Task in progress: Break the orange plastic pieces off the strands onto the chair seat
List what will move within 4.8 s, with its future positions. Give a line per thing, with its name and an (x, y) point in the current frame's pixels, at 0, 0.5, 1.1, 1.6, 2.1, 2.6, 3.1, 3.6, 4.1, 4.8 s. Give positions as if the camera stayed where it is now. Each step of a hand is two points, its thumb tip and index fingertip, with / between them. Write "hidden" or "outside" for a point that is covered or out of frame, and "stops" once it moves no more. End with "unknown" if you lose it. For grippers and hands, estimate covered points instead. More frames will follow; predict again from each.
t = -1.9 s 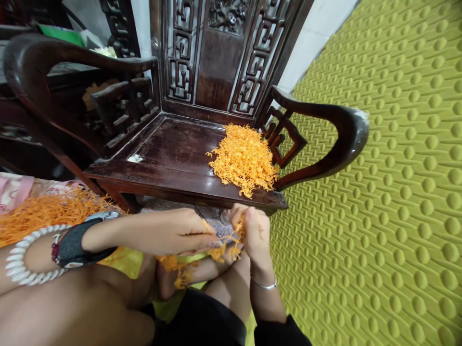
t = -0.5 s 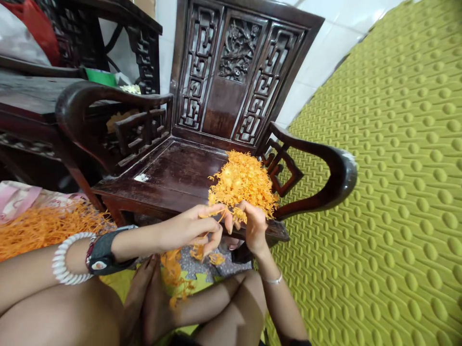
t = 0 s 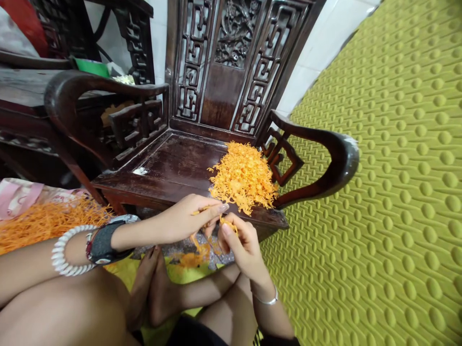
orange plastic branched strand: (215, 226) (237, 233) (233, 253) (197, 192) (223, 246) (222, 257) (214, 278) (200, 247) (199, 250) (211, 230)
left hand: (228, 207)/(214, 229) (238, 238)/(219, 253) (236, 266)/(211, 290) (205, 198)/(164, 239) (222, 258)/(191, 281) (223, 274)/(193, 293) (212, 290)/(178, 295) (208, 255)/(177, 276) (208, 255)/(177, 274) (220, 233)/(198, 254)
right hand: (224, 224)/(221, 240) (240, 258)/(227, 276) (247, 302)/(225, 311) (395, 318)/(364, 323) (261, 260)/(229, 241) (259, 234)/(243, 263) (333, 249)/(316, 276) (253, 147)/(247, 152) (243, 158)/(244, 149) (234, 205)/(227, 209)

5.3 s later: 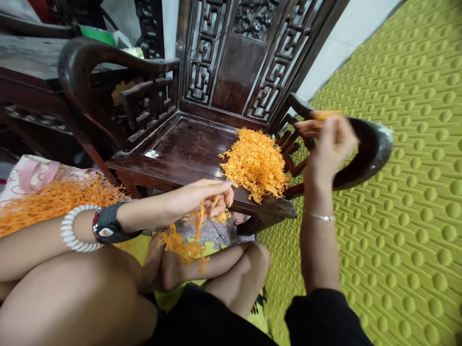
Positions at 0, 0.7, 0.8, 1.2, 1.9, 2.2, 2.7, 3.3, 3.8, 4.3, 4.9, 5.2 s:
orange plastic branched strand: (206, 213) (210, 169) (209, 171) (210, 191) (232, 196) (229, 194) (242, 204) (234, 197) (260, 238) (233, 199) (220, 178) (235, 187)
left hand: (235, 182)/(229, 205) (217, 142)/(204, 167) (216, 142)/(204, 166) (217, 144)/(208, 166) (241, 203)/(242, 200) (242, 186)/(242, 182) (245, 205)/(245, 207) (255, 198)/(242, 203) (268, 250)/(265, 254) (235, 191)/(227, 203) (233, 175)/(229, 180) (242, 181)/(232, 193)
right hand: (336, 122)/(317, 118) (263, 144)/(251, 141) (252, 161)/(241, 152) (243, 194)/(238, 184) (280, 193)/(276, 173) (241, 198)/(234, 196) (304, 215)/(295, 233) (247, 190)/(240, 193) (340, 252)/(277, 250) (349, 183)/(303, 191) (257, 147)/(261, 139) (296, 181)/(261, 172)

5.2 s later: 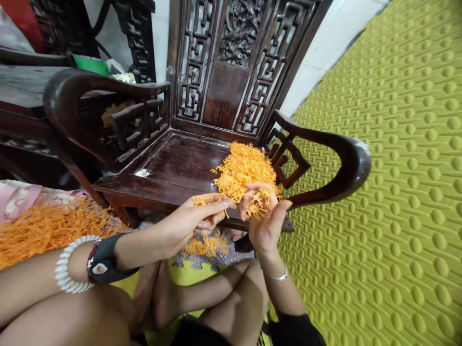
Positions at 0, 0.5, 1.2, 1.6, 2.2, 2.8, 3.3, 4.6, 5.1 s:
orange plastic branched strand: (225, 207) (183, 215) (185, 216) (197, 206) (221, 213) (219, 249) (189, 190) (205, 244) (196, 229)
left hand: (231, 200)/(222, 214) (194, 224)/(196, 227) (188, 207)/(208, 207) (214, 213)/(212, 208) (232, 213)/(231, 222) (225, 236)/(197, 257) (191, 180)/(180, 207) (219, 244)/(212, 236) (209, 210)/(199, 213)
right hand: (284, 198)/(250, 189) outside/(419, 230) (253, 154)/(256, 162) (256, 145)/(253, 156) (225, 211)/(231, 205) (334, 222)/(323, 257) (251, 153)/(261, 162) (221, 236)/(217, 217) (217, 250)/(220, 197)

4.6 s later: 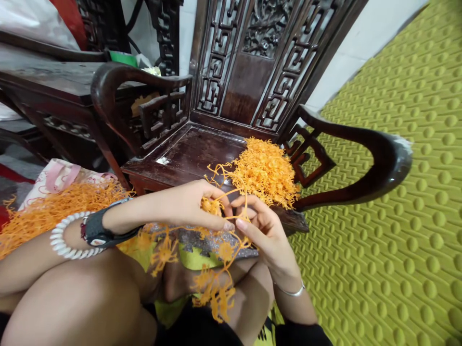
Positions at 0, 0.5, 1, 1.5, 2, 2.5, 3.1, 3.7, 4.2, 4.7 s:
orange plastic branched strand: (220, 226) (212, 212) (208, 224) (231, 225) (227, 231) (241, 248) (243, 277) (207, 261) (159, 223) (147, 220)
left hand: (233, 227)/(226, 221) (226, 195)/(217, 197) (207, 227)/(210, 218) (230, 223)/(228, 236) (228, 224)/(218, 236) (233, 256)/(212, 262) (227, 279)/(215, 287) unknown
right hand: (236, 220)/(233, 203) (231, 234)/(237, 186) (240, 246)/(226, 223) (254, 229)/(249, 197) (242, 203)/(235, 227) (296, 235)/(269, 249) (390, 302)/(299, 294) (325, 225)/(293, 274) (227, 179)/(240, 210) (308, 168)/(299, 209)

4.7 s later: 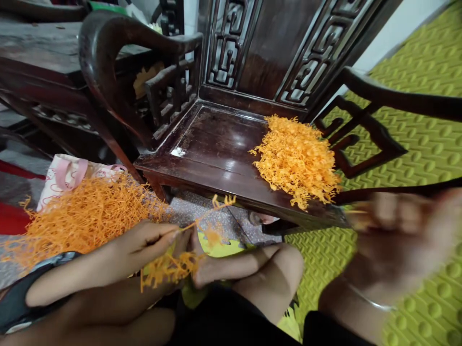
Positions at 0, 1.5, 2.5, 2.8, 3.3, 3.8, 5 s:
orange plastic branched strand: (180, 235) (271, 258) (228, 191) (229, 189) (290, 208) (324, 255) (317, 233)
left hand: (178, 230)/(161, 249) (273, 257)/(245, 275) (228, 178)/(222, 199) (227, 167)/(233, 180) (312, 172)/(318, 195) (338, 248)/(298, 258) (331, 243)/(301, 247)
right hand: (449, 178)/(394, 227) (328, 235)/(304, 255) (277, 138)/(271, 143) (277, 137)/(270, 138) (304, 234)/(291, 209) outside/(375, 197) (296, 255)/(294, 199)

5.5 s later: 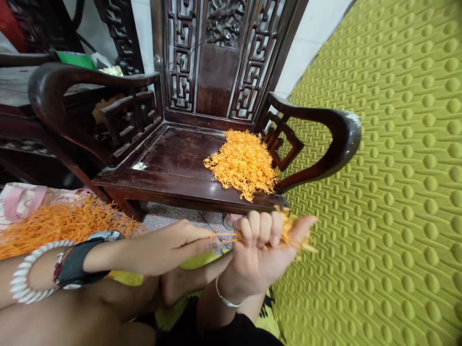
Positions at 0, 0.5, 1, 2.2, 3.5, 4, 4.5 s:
orange plastic branched strand: (227, 235) (230, 277) (193, 218) (86, 177) hidden hidden hidden
small orange plastic sprig: hidden hidden (333, 227) (210, 186) (201, 152) (184, 140) (189, 138)
right hand: (312, 213)/(273, 243) (381, 285)/(282, 281) (377, 176)/(309, 204) (218, 162)/(212, 173) (198, 124)/(208, 129) unknown

